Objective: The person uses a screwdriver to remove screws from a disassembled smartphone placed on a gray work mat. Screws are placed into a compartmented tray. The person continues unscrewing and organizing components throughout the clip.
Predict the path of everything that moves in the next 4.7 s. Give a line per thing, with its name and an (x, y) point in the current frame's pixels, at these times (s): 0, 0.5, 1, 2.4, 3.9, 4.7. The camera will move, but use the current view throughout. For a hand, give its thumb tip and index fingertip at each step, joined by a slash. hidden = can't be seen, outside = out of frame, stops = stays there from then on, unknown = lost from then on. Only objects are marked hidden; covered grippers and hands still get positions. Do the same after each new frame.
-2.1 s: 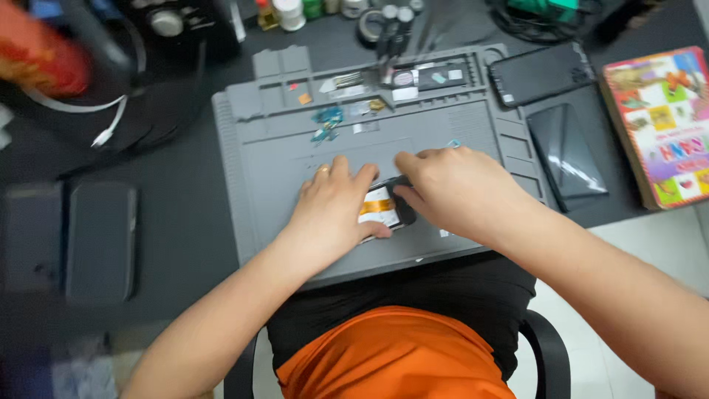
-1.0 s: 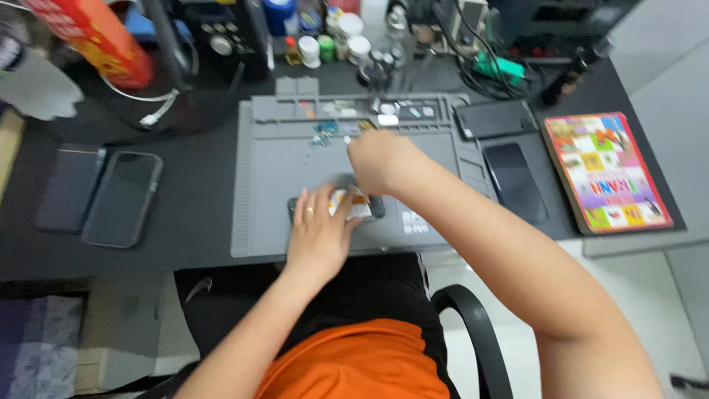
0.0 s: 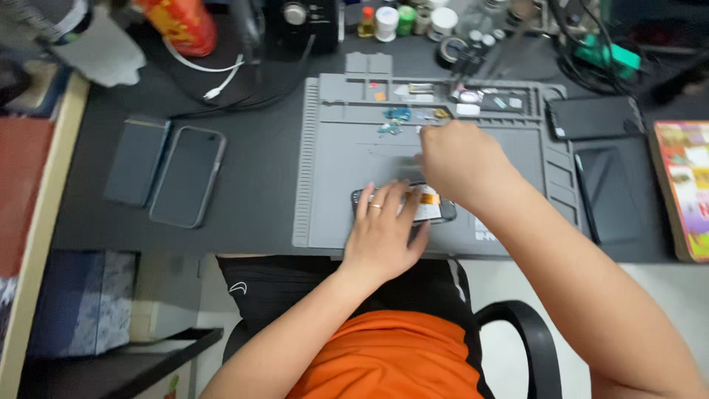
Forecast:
gray precision screwdriver: hidden hidden (474, 155) (435, 151) (441, 127) (475, 124)
opened smartphone with orange flex cable: (407, 205) (410, 207) (409, 210) (389, 206) stops
left hand: (426, 225)/(419, 192) (435, 225)/(424, 190) (436, 226)/(429, 188) (365, 214)/(333, 230) (410, 145)/(405, 118) (422, 148)/(421, 133)
right hand: (433, 148)/(434, 150) (451, 160)/(448, 153) (450, 159)/(464, 155) (422, 156)/(423, 160) (426, 129)/(421, 126) (470, 123)/(457, 121)

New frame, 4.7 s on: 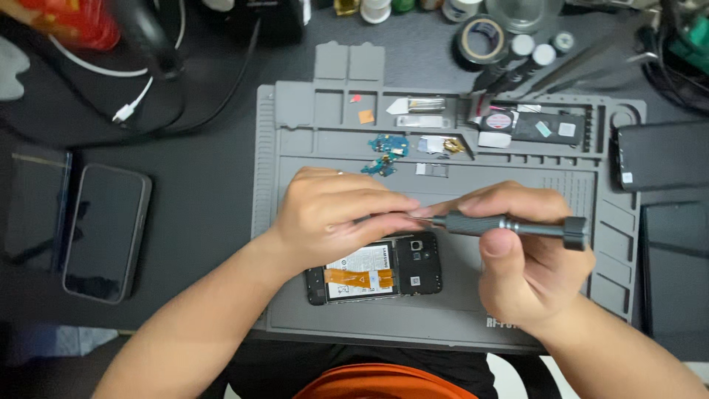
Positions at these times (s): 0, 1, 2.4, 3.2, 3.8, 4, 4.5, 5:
gray precision screwdriver: (504, 227) (486, 214) (418, 233) (412, 230) (493, 226) (496, 228) (495, 236) (495, 235)
left hand: (416, 227)/(416, 206) (412, 218)/(411, 204) (376, 157)/(371, 164) (377, 156)/(369, 175) (411, 239)/(405, 218) (411, 223)/(405, 224) (409, 218)/(409, 222) (411, 217)/(411, 220)
right hand: (496, 235)/(474, 205) (468, 220)/(464, 199) (410, 233)/(411, 217) (400, 229)/(400, 221) (492, 233)/(492, 211) (496, 234)/(491, 211) (492, 244)/(494, 214) (492, 241)/(495, 213)

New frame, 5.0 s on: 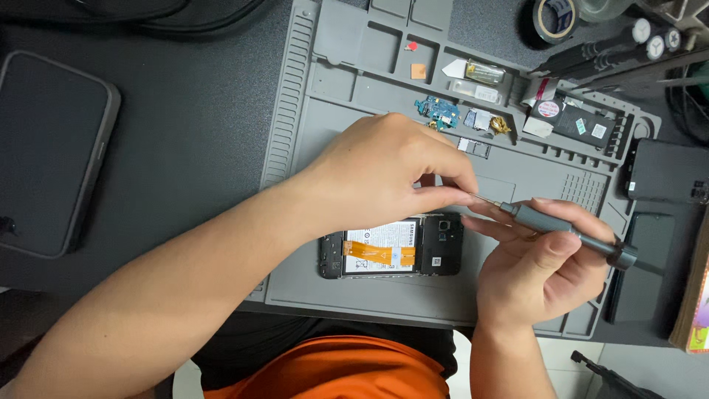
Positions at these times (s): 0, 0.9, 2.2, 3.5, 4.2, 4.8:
gray precision screwdriver: (561, 231) (546, 222) (490, 290) (484, 285) (482, 289) (545, 277)
left hand: (470, 198)/(466, 202) (473, 240)/(480, 186) (465, 164)/(456, 167) (472, 174)/(462, 174) (479, 197)/(464, 199) (458, 274)/(451, 257)
right hand: (572, 238)/(552, 206) (552, 227)/(533, 202) (487, 289)/(475, 277) (481, 287)/(468, 272) (479, 286)/(464, 285) (560, 278)/(530, 262)

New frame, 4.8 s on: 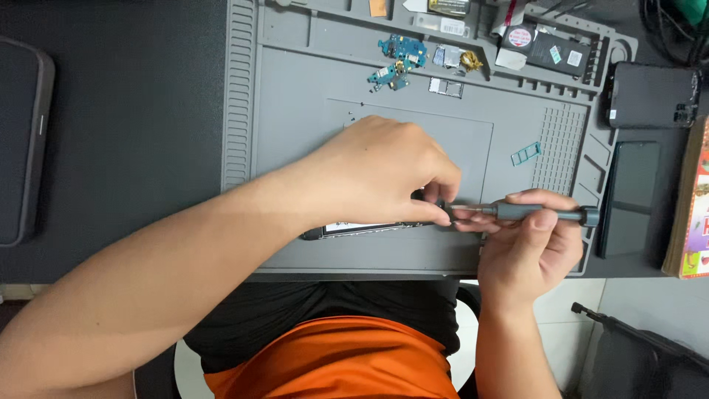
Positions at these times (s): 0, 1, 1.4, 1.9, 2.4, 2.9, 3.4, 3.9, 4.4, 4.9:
gray precision screwdriver: (532, 213) (528, 215) (530, 216) (474, 248) (460, 257) (463, 257) (470, 254) (471, 249) (466, 256) hidden
left hand: (444, 221)/(435, 206) (438, 207)/(430, 213) (445, 212)/(432, 214) (465, 154)/(441, 160) (462, 155)/(432, 163) (463, 155)/(431, 163) (461, 155)/(427, 166) (461, 155)/(429, 165) (462, 152)/(429, 164) (396, 13)/(392, 34)
right hand: (546, 210)/(516, 202) (544, 216)/(516, 206) (542, 218)/(515, 206) (464, 253)/(461, 236) (443, 257)/(438, 243) (444, 257)/(438, 243) (455, 254)/(455, 241) (456, 251)/(452, 235) (446, 254)/(441, 236) (479, 249)/(443, 247)

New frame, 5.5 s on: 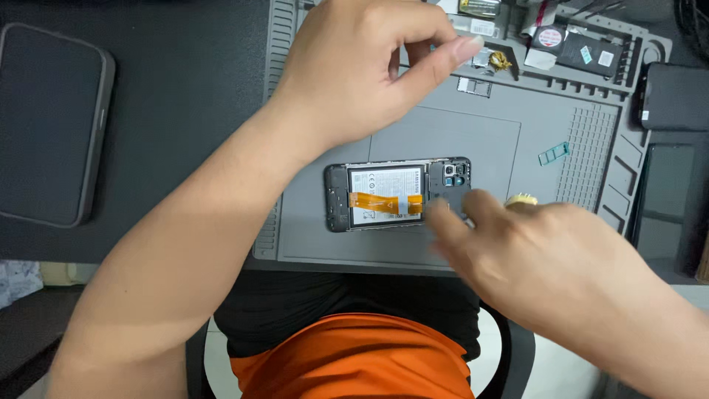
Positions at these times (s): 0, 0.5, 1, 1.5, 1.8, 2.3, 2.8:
gray precision screwdriver: hidden (516, 115) (481, 81) (546, 76) (477, 77) (482, 80) (575, 84)
left hand: (470, 44)/(448, 64) (470, 7)/(441, 47) (473, 29)/(470, 36) (497, 68)/(468, 49) outside/(388, 12) outside (486, 124)/(471, 79)
right hand: (442, 246)/(468, 230) (469, 121)/(488, 106) (449, 85)/(459, 73) (515, 74)/(512, 70) (450, 83)/(457, 71) (452, 84)/(460, 73) (554, 80)/(548, 74)

